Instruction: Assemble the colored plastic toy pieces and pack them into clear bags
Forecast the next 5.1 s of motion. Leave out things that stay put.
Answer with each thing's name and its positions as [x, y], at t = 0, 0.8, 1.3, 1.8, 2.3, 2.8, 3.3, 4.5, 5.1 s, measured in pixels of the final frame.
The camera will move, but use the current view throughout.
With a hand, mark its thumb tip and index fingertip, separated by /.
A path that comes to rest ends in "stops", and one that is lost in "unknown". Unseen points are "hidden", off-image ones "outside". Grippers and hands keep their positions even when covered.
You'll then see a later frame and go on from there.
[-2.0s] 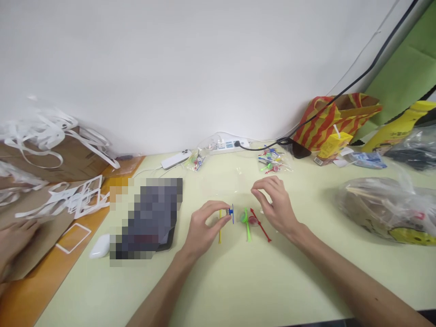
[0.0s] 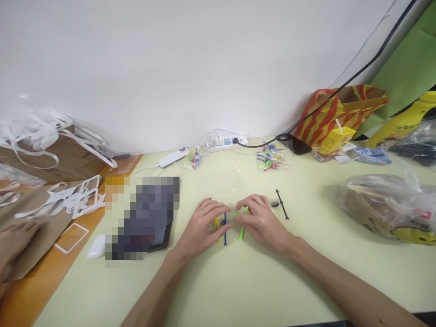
green plastic stick: [243, 224] [241, 231] [240, 228] [235, 227] [234, 229] [230, 237] [230, 240] [237, 227] [236, 230]
green suction cup: [233, 216] [228, 220] [224, 214] [226, 219] [231, 224] [232, 229] [233, 232] [233, 222] [233, 225]
left hand: [230, 226]/[233, 213] [228, 225]/[229, 217] [226, 220]/[227, 211] [227, 224]/[227, 216] [229, 227]/[230, 222] [227, 230]/[233, 229] [234, 235]/[234, 231] [232, 224]/[235, 222] [229, 227]/[243, 224]
right hand: [242, 219]/[236, 225] [247, 229]/[236, 230] [247, 225]/[239, 236] [243, 224]/[234, 234] [242, 227]/[234, 240] [245, 229]/[229, 241] [235, 233]/[235, 229] [255, 203]/[256, 208] [248, 221]/[256, 225]

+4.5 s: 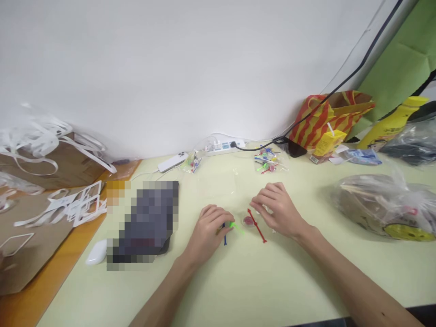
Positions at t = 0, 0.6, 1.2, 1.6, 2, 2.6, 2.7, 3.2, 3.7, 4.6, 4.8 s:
red suction cup: [249, 221] [249, 221] [249, 221] [249, 221] [249, 221] [249, 221] [249, 221] [249, 221] [249, 221] [240, 223] [236, 224]
left hand: [232, 226]/[235, 224] [229, 229]/[242, 226] [236, 228]/[239, 225] [237, 227]/[233, 228] [237, 228]/[232, 227] [232, 232]/[234, 217] [229, 230]/[231, 219] [228, 227]/[227, 224] [230, 229]/[227, 222] [239, 235]/[237, 221] [240, 234]/[239, 227]
right hand: [253, 205]/[255, 209] [247, 223]/[256, 227] [246, 223]/[257, 228] [247, 223]/[256, 227] [247, 223]/[257, 227] [247, 222]/[254, 227] [247, 222]/[254, 227] [247, 223]/[256, 228] [247, 222]/[256, 227] [239, 224]/[247, 229] [236, 228]/[246, 233]

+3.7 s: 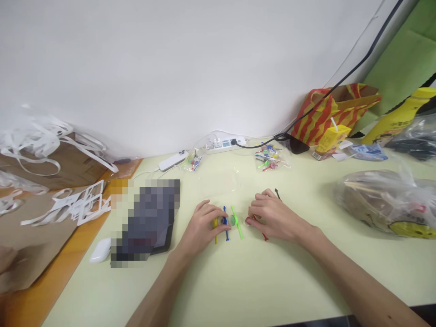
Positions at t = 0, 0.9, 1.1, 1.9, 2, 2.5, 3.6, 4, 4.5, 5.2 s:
red plastic stick: [259, 225] hidden hidden [259, 224] [258, 223] [257, 224] [244, 220] [243, 226] [245, 229] [251, 225]
red suction cup: [248, 222] [240, 221] [236, 222] [242, 214] [243, 213] [242, 213] [242, 212] [246, 216] [246, 219] [247, 223]
left hand: [230, 227]/[228, 220] [239, 233]/[238, 219] [240, 232]/[240, 225] [237, 217]/[250, 209] [237, 219]/[250, 213] [242, 222]/[248, 212] [238, 218]/[244, 208] [243, 222]/[249, 216] [244, 224]/[250, 217] [244, 225]/[251, 222]
right hand: [248, 220]/[257, 225] [239, 222]/[247, 227] [237, 226]/[247, 231] [258, 217]/[256, 222] [259, 218]/[257, 224] [258, 218]/[257, 227] [252, 217]/[249, 220] [252, 218]/[250, 223] [251, 217]/[252, 224] [252, 219]/[251, 212]

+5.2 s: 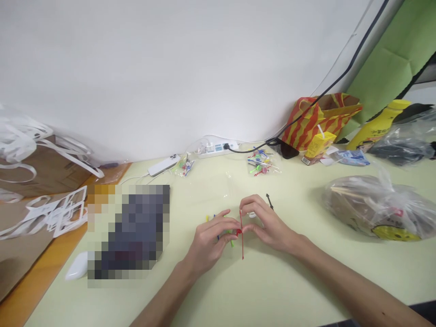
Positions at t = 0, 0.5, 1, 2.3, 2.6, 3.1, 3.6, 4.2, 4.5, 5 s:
white plastic stick: hidden hidden [262, 220] [262, 220] [261, 220] [258, 224] [253, 225] [247, 224] [251, 223] [251, 223]
white suction cup: [252, 214] [252, 214] [252, 214] [239, 223] [235, 219] stops
left hand: [235, 234]/[242, 231] [234, 231]/[241, 227] [235, 230]/[240, 226] [235, 229]/[240, 232] [231, 227]/[234, 230] [232, 226]/[240, 219] stops
right hand: [243, 226]/[242, 220] [245, 217]/[245, 210] [257, 201]/[256, 205] [259, 208]/[259, 210] [263, 218]/[262, 220] [260, 217]/[262, 227] [257, 216]/[252, 224] [248, 227]/[251, 229] [258, 207]/[253, 207] [284, 211]/[285, 218]

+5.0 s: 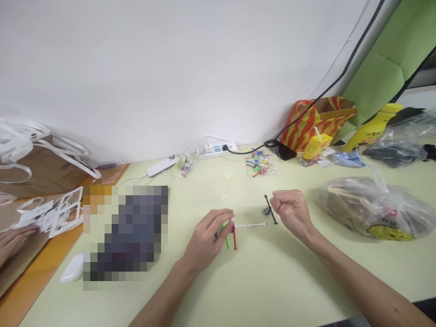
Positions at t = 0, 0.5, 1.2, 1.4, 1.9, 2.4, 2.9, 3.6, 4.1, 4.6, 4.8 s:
white plastic stick: [250, 225] [250, 225] [250, 225] [250, 225] [250, 225] [250, 225] [248, 223] [242, 216] [252, 226] stops
right hand: [282, 212]/[283, 218] [264, 198]/[275, 211] [270, 190]/[266, 177] [281, 192]/[272, 186] [284, 193]/[276, 192] [272, 191]/[263, 178] [250, 216]/[254, 219] [253, 221]/[251, 228] [252, 218]/[254, 227] [252, 217]/[253, 227] [255, 215]/[255, 227]

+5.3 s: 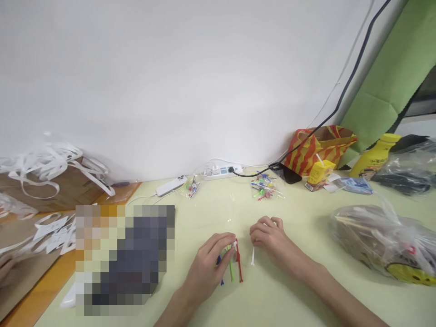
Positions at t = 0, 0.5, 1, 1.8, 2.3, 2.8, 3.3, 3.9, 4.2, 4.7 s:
white plastic stick: [253, 252] [250, 255] [242, 254] [247, 270] [248, 270] [250, 272] [249, 265] [258, 256] [256, 259] [248, 255]
white suction cup: [234, 244] [238, 248] [240, 248] [244, 261] [246, 262] [247, 262] [246, 258] [253, 244] [249, 247] [245, 253]
left hand: [231, 250]/[239, 242] [238, 255]/[240, 252] [240, 254]/[242, 245] [243, 266]/[245, 256] [245, 267]/[247, 256] [247, 268]/[250, 259] [243, 264]/[247, 252] [229, 252]/[234, 237] stops
right hand: [259, 238]/[257, 250] [252, 245]/[251, 252] [248, 257]/[247, 256] [246, 260]/[246, 253] [248, 259]/[245, 255] [249, 258]/[244, 256] [245, 260]/[240, 247] [253, 242]/[246, 234] [250, 245]/[241, 238] [255, 233]/[250, 234]

